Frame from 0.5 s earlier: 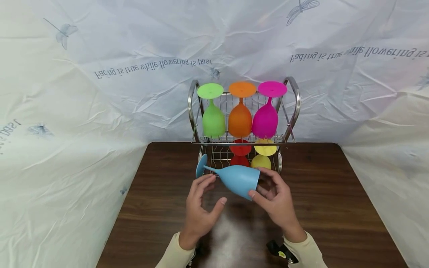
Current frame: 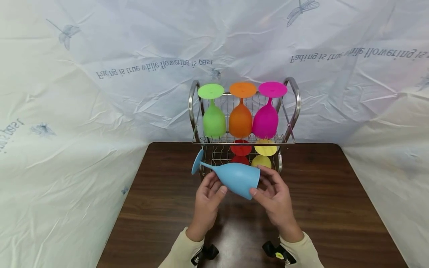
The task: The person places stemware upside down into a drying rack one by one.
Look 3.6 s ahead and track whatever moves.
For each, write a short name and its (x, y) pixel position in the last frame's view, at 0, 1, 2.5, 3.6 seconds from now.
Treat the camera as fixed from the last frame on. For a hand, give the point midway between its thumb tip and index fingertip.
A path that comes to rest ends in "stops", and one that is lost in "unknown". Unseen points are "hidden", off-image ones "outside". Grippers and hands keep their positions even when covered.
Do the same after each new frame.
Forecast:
blue plastic wine glass: (233, 177) (230, 175) (212, 163) (216, 162)
left hand: (224, 179) (223, 173) (209, 164) (218, 163)
right hand: (256, 179) (254, 177) (284, 167) (284, 166)

